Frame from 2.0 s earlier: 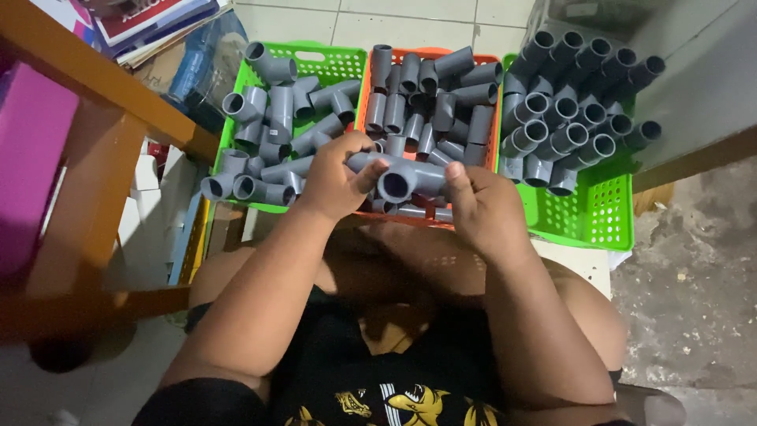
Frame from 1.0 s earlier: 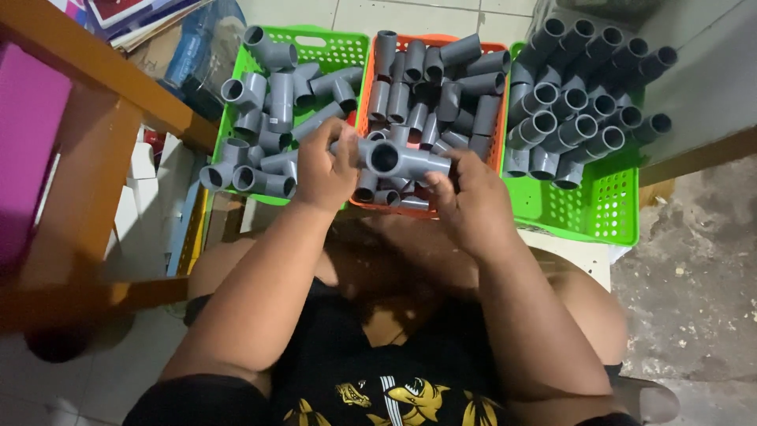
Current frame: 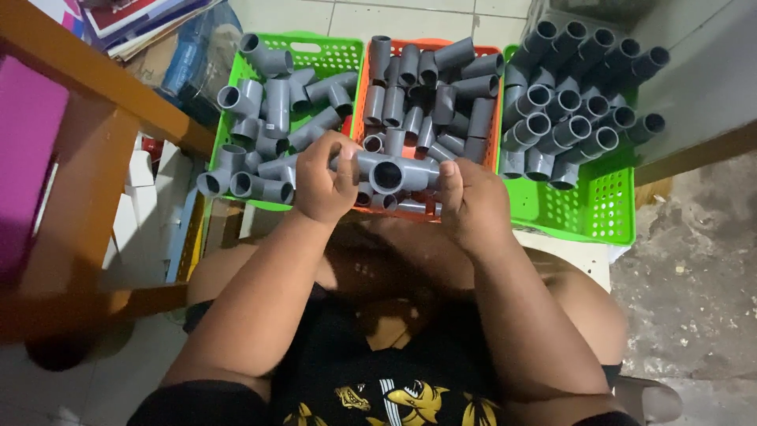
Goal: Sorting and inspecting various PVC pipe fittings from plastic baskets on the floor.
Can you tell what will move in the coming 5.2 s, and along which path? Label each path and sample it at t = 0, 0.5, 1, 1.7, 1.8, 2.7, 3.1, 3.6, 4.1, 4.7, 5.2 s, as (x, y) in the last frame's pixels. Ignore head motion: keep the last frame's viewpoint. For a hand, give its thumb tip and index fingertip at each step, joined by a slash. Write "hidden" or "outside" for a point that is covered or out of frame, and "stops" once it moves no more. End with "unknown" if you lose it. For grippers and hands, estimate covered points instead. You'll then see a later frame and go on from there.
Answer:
left hand: (344, 140)/(359, 154) (338, 137)/(355, 149) (338, 135)/(354, 148) (348, 136)/(362, 152) (349, 133)/(360, 151) (364, 141)/(359, 153) (358, 142)/(362, 156) (350, 140)/(353, 168) (351, 139)/(351, 158) (364, 153)/(362, 172) (348, 150)/(354, 170)
right hand: (448, 165)/(442, 186) (432, 182)/(439, 162) (429, 183)/(436, 160) (433, 183)/(440, 163) (434, 182)/(440, 165) (432, 183)/(438, 160) (420, 192)/(436, 166) (429, 179)/(437, 163) (428, 182)/(435, 166) (433, 173)/(434, 195) (423, 193)/(429, 179)

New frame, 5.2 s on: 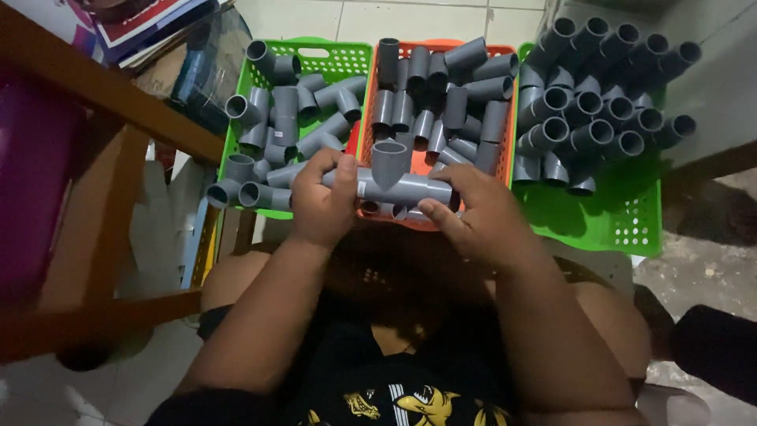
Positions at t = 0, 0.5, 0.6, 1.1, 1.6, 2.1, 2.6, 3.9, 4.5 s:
gray PVC tee with pipe stubs: (389, 182) (387, 189) (386, 188) (390, 183) (406, 187) (406, 178) (400, 180) (409, 187) (428, 206)
left hand: (347, 157)/(354, 177) (350, 160)/(353, 179) (348, 160)/(353, 181) (357, 167)/(361, 171) (376, 166)/(378, 173) (370, 171)/(373, 166) (359, 165)/(367, 172) (361, 185)/(365, 177) (392, 228)/(383, 197)
right hand: (425, 201)/(432, 184) (430, 192)/(432, 208) (430, 193)/(432, 207) (441, 178)/(438, 208) (447, 179)/(443, 187) (472, 171)/(460, 153) (453, 185)/(454, 172) (477, 181)/(454, 168) (500, 179)/(462, 180)

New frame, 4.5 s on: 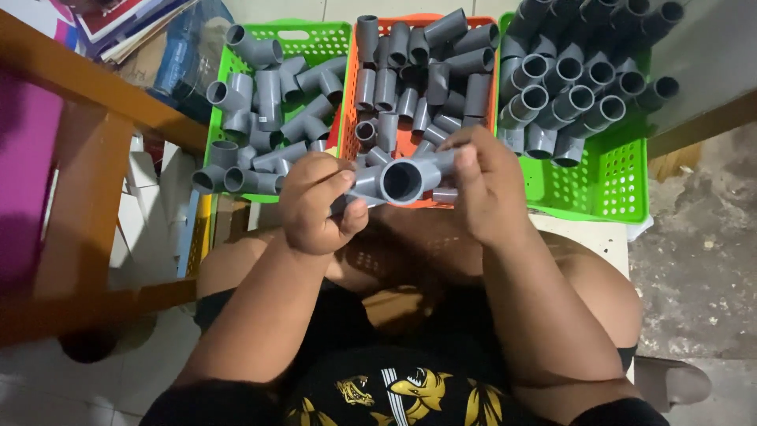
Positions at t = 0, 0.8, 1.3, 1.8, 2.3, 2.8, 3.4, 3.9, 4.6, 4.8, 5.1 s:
gray PVC tee with pipe stubs: (402, 180) (397, 175) (385, 166) (378, 159) (381, 167) (386, 186) (368, 169) (370, 185) (374, 185) (374, 187) (359, 182)
left hand: (366, 202)/(356, 172) (349, 175)/(356, 133) (328, 132)/(350, 146) (321, 127)/(342, 147) (320, 131)/(345, 152) (380, 206)/(347, 170) (328, 158)/(327, 155) (336, 168)/(331, 167) (335, 155)/(332, 174) (348, 166)/(336, 171) (329, 150)/(326, 172)
right hand: (471, 148)/(439, 154) (464, 149)/(449, 160) (414, 177)/(431, 151) (420, 174)/(421, 138) (410, 190)/(424, 146) (436, 139)/(437, 206) (426, 181)/(433, 155) (430, 167)/(431, 185) (415, 184)/(428, 170) (426, 154)/(419, 197) (413, 174)/(405, 180)

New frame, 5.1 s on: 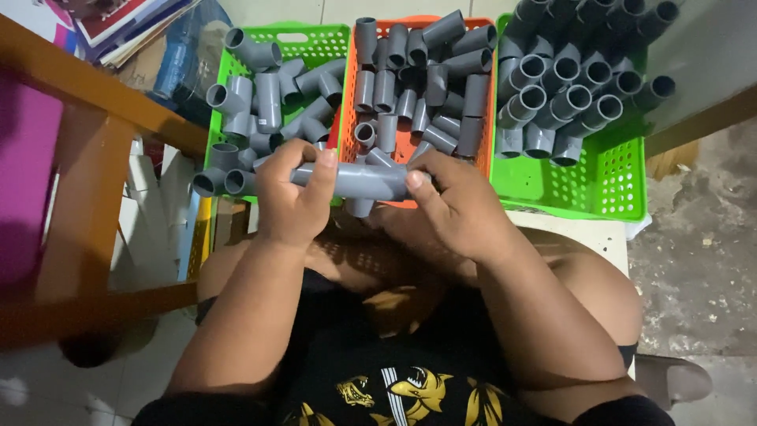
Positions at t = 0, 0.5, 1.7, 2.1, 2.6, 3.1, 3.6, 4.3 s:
gray PVC tee with pipe stubs: (360, 182) (369, 185) (434, 168) (548, 143) (715, 131) (650, 131) (613, 139) (628, 135)
left hand: (330, 151)/(326, 172) (331, 152)/(331, 173) (393, 136)/(411, 150) (491, 128)/(481, 131) (586, 187)/(585, 155) (539, 209)/(540, 205) (545, 196)/(534, 211) (553, 214)/(538, 203)
right hand: (413, 174)/(405, 180) (423, 169)/(424, 191) (510, 155)/(413, 146) (658, 125)/(539, 110) outside/(705, 101) (710, 114)/(649, 103) (649, 106)/(613, 142) (636, 107)/(609, 126)

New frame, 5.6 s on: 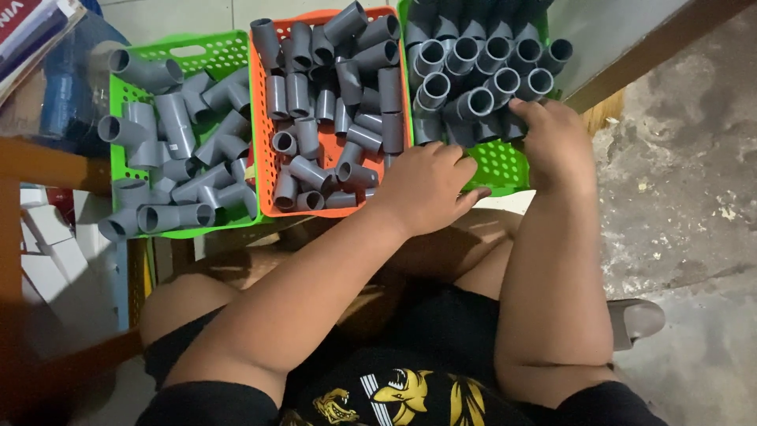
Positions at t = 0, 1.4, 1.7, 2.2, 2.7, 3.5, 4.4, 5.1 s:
gray PVC tee with pipe stubs: (526, 97) (532, 98) (530, 98) (533, 97) (537, 99) (506, 96) stops
gray PVC tee with pipe stubs: (465, 117) (468, 141) (476, 128) (470, 100) (475, 100) (450, 97) stops
left hand: (475, 190)/(464, 172) (479, 161)/(477, 183) (485, 138)/(493, 142) (460, 109)/(482, 76) (455, 122)/(471, 81) (299, 192)/(277, 168) (158, 251)/(162, 267) (168, 247)/(163, 258)
right hand: (515, 102)/(518, 113) (518, 103)/(523, 112) (518, 105)/(523, 120) (530, 109)/(524, 131) (523, 113)/(532, 138) (547, 105)/(584, 94) (187, 194)/(176, 151) (166, 165)/(149, 145)

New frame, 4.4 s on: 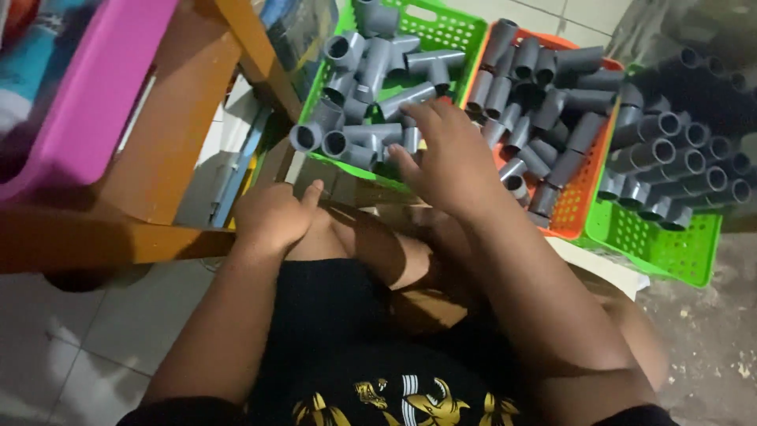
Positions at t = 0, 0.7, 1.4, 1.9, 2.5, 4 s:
gray PVC tee fitting: (345, 60) (355, 62) (375, 114) (375, 114) (385, 99) (496, 117)
left hand: (316, 189)/(291, 201) (329, 189)/(319, 197) (365, 209)/(357, 207) (390, 207)/(379, 208) (396, 128)/(387, 95) (486, 137)/(494, 96)
right hand: (396, 152)/(406, 109) (366, 114)/(358, 89) (448, 231)/(457, 228) (477, 236)/(482, 232) (436, 255)/(451, 257) (482, 170)/(491, 138)

